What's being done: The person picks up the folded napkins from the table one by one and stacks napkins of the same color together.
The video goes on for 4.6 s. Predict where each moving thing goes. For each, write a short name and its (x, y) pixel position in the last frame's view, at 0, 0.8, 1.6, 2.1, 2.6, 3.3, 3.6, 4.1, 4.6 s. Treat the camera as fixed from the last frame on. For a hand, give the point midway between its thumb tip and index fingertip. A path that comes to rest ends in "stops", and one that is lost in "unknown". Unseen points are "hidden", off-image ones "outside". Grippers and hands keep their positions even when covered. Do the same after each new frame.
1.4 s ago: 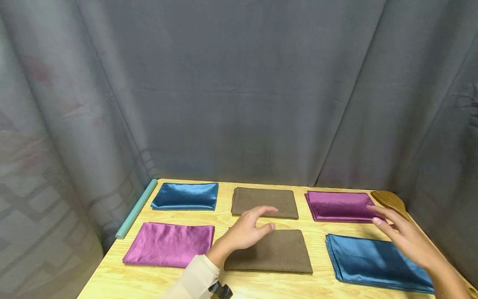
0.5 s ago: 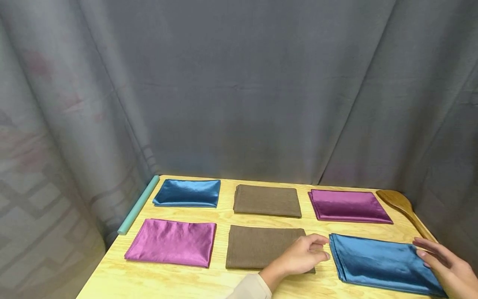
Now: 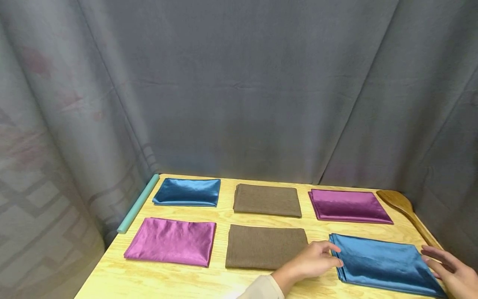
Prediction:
blue satin napkin: (385, 264) (385, 265) (387, 272) (386, 272) (387, 273) (382, 273) (382, 273) (379, 268) (364, 247)
left hand: (349, 262) (354, 265) (354, 260) (356, 266) (359, 268) (357, 267) (352, 267) (347, 261) (327, 237)
right hand: (433, 255) (428, 261) (422, 272) (422, 272) (420, 268) (415, 278) (418, 278) (416, 269) (408, 247)

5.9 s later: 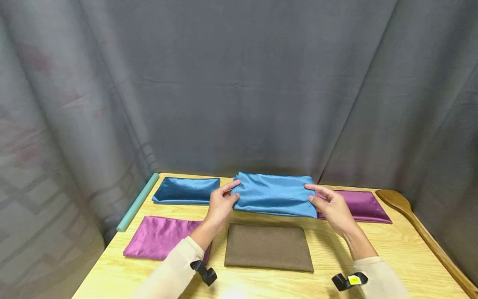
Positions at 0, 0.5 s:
blue satin napkin: (274, 195) (243, 185)
left hand: (242, 189) (212, 179)
right hand: (310, 193) (276, 185)

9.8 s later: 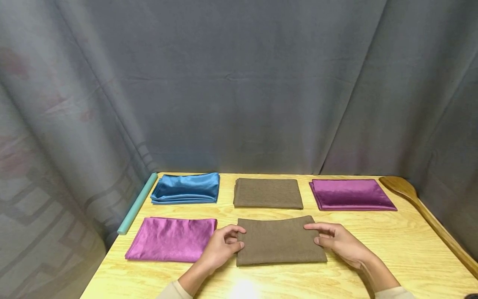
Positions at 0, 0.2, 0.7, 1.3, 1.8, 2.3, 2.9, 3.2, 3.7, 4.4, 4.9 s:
brown cloth napkin: (279, 242) (278, 238) (275, 214) (271, 189) stops
left hand: (247, 241) (246, 237) (241, 213) (240, 186) (241, 184) (243, 186) (244, 189) stops
right hand: (313, 236) (313, 234) (312, 211) (305, 186) (298, 186) (300, 187) (298, 190) (298, 190) (299, 191) stops

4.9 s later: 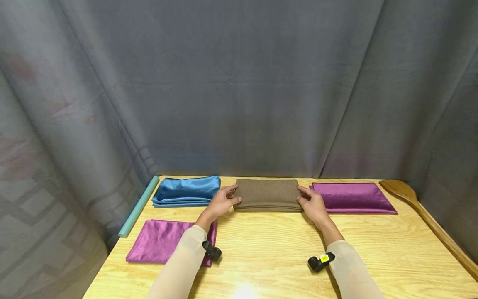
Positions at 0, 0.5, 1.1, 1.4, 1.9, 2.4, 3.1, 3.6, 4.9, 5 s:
purple satin napkin: (173, 243) (173, 243) (173, 243) (173, 243) (173, 243) (173, 243) (177, 243) (178, 243) (187, 244) (189, 244)
left hand: (241, 193) (216, 202) (168, 219) (159, 224) (155, 229) (152, 232) (150, 234) (155, 235) (164, 241) (163, 242)
right hand: (302, 193) (309, 192) (274, 207) (248, 220) (223, 233) (216, 237) (215, 239) (212, 240) (220, 235) (221, 233)

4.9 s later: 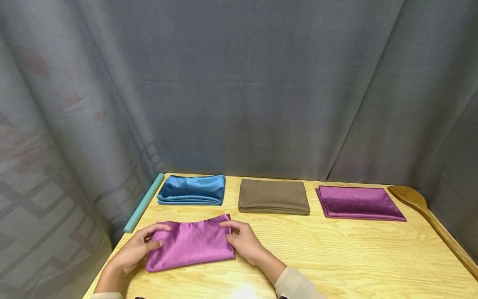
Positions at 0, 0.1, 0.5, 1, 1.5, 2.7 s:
purple satin napkin: (192, 243) (194, 243) (200, 243) (200, 241) (218, 226) (306, 187)
left hand: (168, 239) (167, 240) (167, 246) (166, 238) (182, 224) (273, 184)
right hand: (224, 235) (226, 234) (233, 232) (232, 232) (255, 216) (347, 181)

